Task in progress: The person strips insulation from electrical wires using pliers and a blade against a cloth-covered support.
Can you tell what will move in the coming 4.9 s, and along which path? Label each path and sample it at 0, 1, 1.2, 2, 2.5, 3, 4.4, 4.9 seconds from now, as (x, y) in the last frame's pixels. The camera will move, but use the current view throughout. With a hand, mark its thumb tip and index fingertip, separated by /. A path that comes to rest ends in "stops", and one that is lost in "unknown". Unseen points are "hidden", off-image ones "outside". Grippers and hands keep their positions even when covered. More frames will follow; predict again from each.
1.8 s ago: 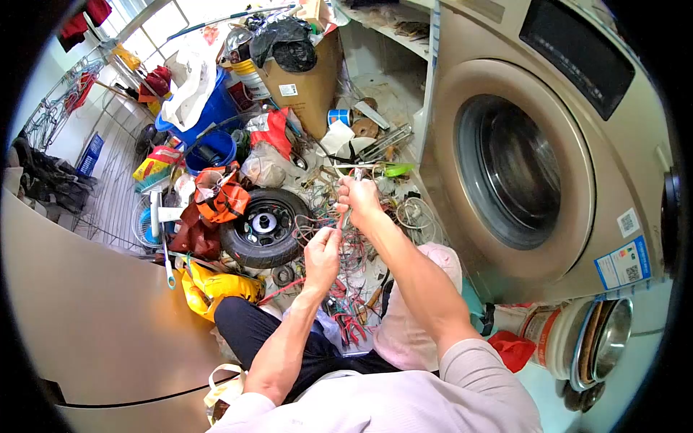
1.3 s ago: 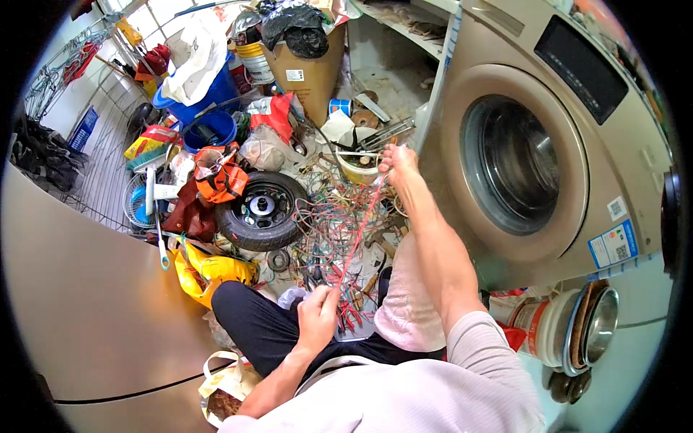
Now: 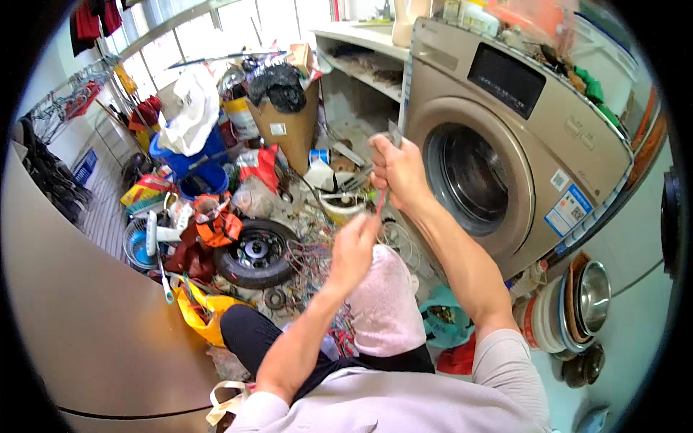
red insulated copper wire: (381, 202) (364, 274) (366, 271) (364, 270) (368, 266) (365, 270) (358, 298) (361, 291)
metal stripping blade: (394, 134) hidden hidden (366, 273) stops
left hand: (376, 218)/(375, 228) (356, 293)/(356, 301) (358, 288)/(355, 296) (357, 284)/(356, 291) (360, 283)/(360, 289) (357, 289)/(356, 295) (330, 355)/(331, 358) (348, 311)/(349, 315)
right hand: (373, 137)/(372, 146) (400, 197)/(408, 199) (393, 241)/(398, 246) (370, 282)/(371, 269) stops

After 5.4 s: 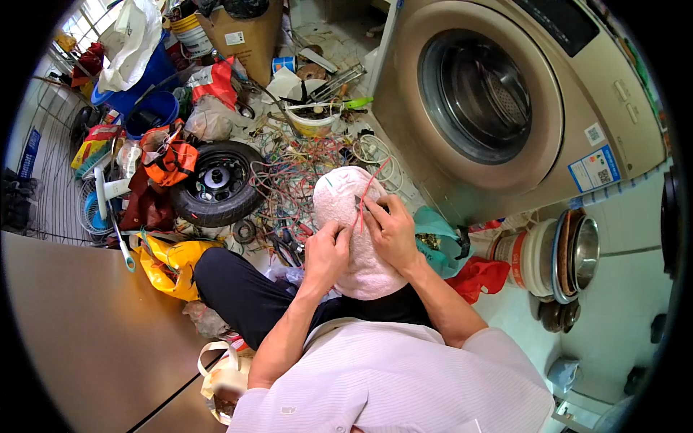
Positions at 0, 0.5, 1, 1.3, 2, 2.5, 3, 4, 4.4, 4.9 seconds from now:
red insulated copper wire: (358, 211) (355, 217) (348, 236) (345, 244) (296, 225) (270, 195) (240, 235) (356, 194) (369, 195) (366, 193)
metal stripping blade: (361, 202) (359, 206) (359, 204) (363, 203) (371, 201) (340, 249) (292, 230) (379, 175) (383, 191) (364, 203)
left hand: (348, 228)/(345, 233) (344, 245)/(343, 249) (330, 280)/(333, 288) (322, 300)/(326, 306) (280, 277)/(289, 282) (273, 245)/(284, 242) (204, 255)/(197, 243) (351, 216)/(354, 226) (363, 217)/(359, 228) (362, 217)/(356, 222)
right hand: (367, 216)/(367, 200) (366, 220)/(365, 203) (367, 217)/(367, 202) (369, 214)/(370, 200) (374, 211)/(375, 197) (317, 267)/(314, 253) (280, 242)/(277, 235) (376, 187)/(380, 178) (387, 209)/(388, 195) (373, 214)/(373, 201)

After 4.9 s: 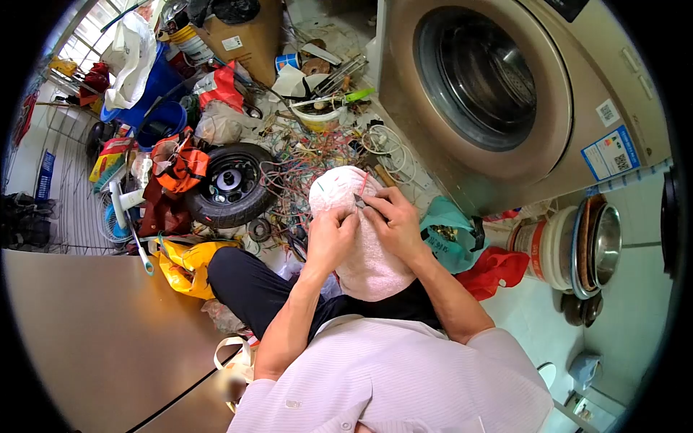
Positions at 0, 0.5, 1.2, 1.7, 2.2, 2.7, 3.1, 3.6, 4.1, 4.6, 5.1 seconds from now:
red insulated copper wire: (361, 191) (354, 214) (357, 216) (362, 197) (359, 204) (356, 213) (356, 201) (357, 209) (358, 227) (367, 210) (369, 198)
metal stripping blade: (360, 201) (360, 203) (364, 199) (359, 210) (358, 209) (360, 208) (359, 196) (361, 201) (372, 194) stops
left hand: (356, 216)/(353, 221) (346, 244)/(346, 246) (349, 241)/(350, 245) (354, 217)/(350, 219) (348, 228)/(349, 236) (349, 239)/(351, 246) (349, 224)/(355, 229) (352, 233)/(357, 236) (346, 270)/(350, 274) (361, 234)/(358, 233) (361, 221)/(359, 221)
right hand: (369, 212)/(368, 198) (368, 213)/(367, 201) (369, 209)/(370, 196) (371, 219)/(367, 205) (366, 219)/(364, 206) (367, 220)/(367, 207) (366, 207)/(365, 190) (367, 212)/(367, 195) (377, 206)/(378, 189) stops

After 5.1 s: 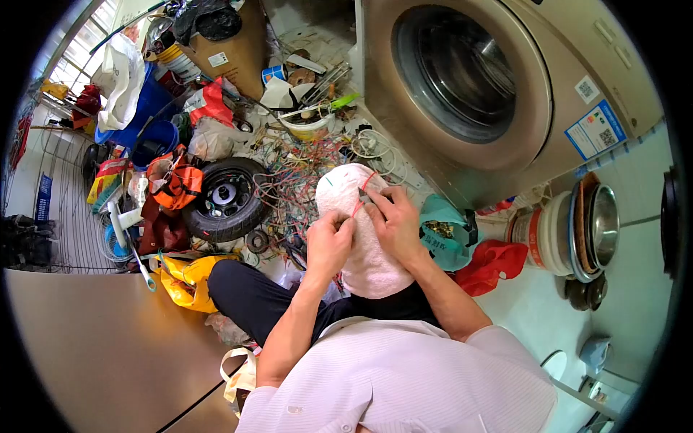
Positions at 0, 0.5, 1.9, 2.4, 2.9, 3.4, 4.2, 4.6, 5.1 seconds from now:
red insulated copper wire: (358, 200) (359, 197) (346, 244) (342, 240) (365, 205) (368, 198) (358, 214) (353, 226) (350, 238)
left hand: (352, 223)/(350, 224) (352, 218)/(348, 218) (316, 332)/(315, 332) (336, 283)/(336, 277) (360, 215)/(360, 234) (363, 211)/(356, 224) (352, 239)/(348, 247) (341, 266)/(336, 273) (327, 299)/(322, 304)

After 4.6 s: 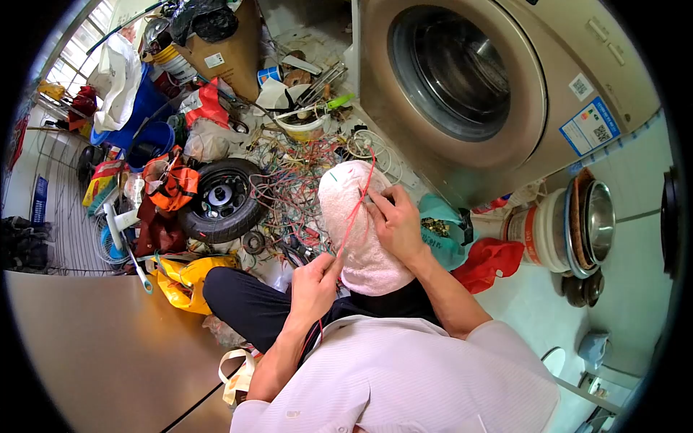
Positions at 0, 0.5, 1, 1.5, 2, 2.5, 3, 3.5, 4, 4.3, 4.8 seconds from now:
red insulated copper wire: (351, 224) (348, 236) (339, 248) (329, 262) (288, 284) (227, 306) (253, 184) (246, 109) (259, 107) (347, 136) (377, 192)
metal stripping blade: (365, 197) (368, 197) (365, 197) (364, 198) (367, 196) (311, 307) (302, 185) (263, 106) (274, 109) (366, 137) (374, 212)
left hand: (340, 264)/(335, 271) (326, 297)/(321, 302) (312, 314)/(310, 317) (295, 331)/(296, 336) (248, 335)/(253, 342) (130, 240)/(137, 233) (246, 202)/(257, 207) (243, 161)/(248, 167) (257, 151)/(259, 152) (334, 178)/(340, 184) (366, 217)/(369, 230)
right hand: (371, 208)/(370, 191) (374, 208)/(374, 192) (373, 208)/(373, 193) (371, 209)/(369, 192) (372, 204)/(370, 188) (318, 314)/(308, 300) (274, 157)/(268, 173) (244, 124)/(245, 133) (254, 122)/(257, 129) (350, 148)/(352, 150) (381, 223)/(380, 207)

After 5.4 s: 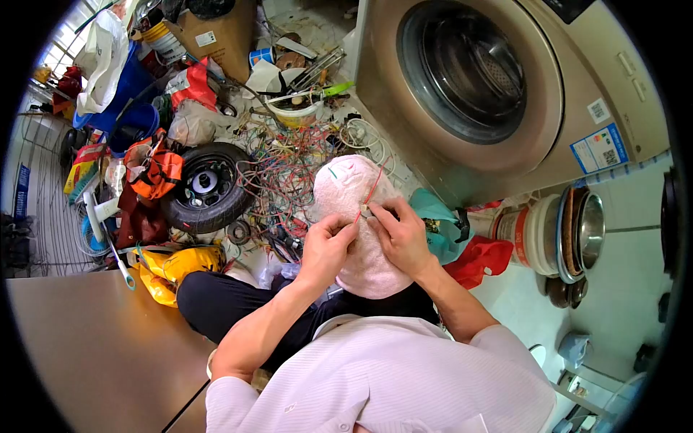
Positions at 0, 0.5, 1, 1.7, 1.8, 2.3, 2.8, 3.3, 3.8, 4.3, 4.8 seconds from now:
red insulated copper wire: (369, 195) (366, 208) (356, 224) (370, 210) (369, 217) (333, 216) (233, 213) (242, 211) (254, 191) (255, 176) (246, 190)
metal stripping blade: (366, 211) (370, 208) (371, 211) (382, 223) (374, 223) (419, 191) (378, 183) (265, 179) (259, 162) (276, 167) (272, 180)
left hand: (355, 227)/(358, 234) (345, 252)/(344, 259) (329, 280)/(328, 287) (350, 231)/(349, 235) (354, 232)/(353, 235) (321, 236)/(324, 242) (225, 230)/(233, 235) (231, 216)/(243, 224) (255, 200)/(263, 199) (257, 181)/(265, 183) (236, 190)/(224, 168)
right hand: (375, 224)/(373, 206) (378, 222)/(377, 204) (376, 222)/(377, 206) (377, 229)/(380, 205) (377, 229)/(376, 206) (421, 167)/(410, 162) (370, 167)/(360, 162) (243, 193)/(254, 202) (243, 178)/(251, 185) (261, 180)/(260, 177) (262, 190)/(266, 188)

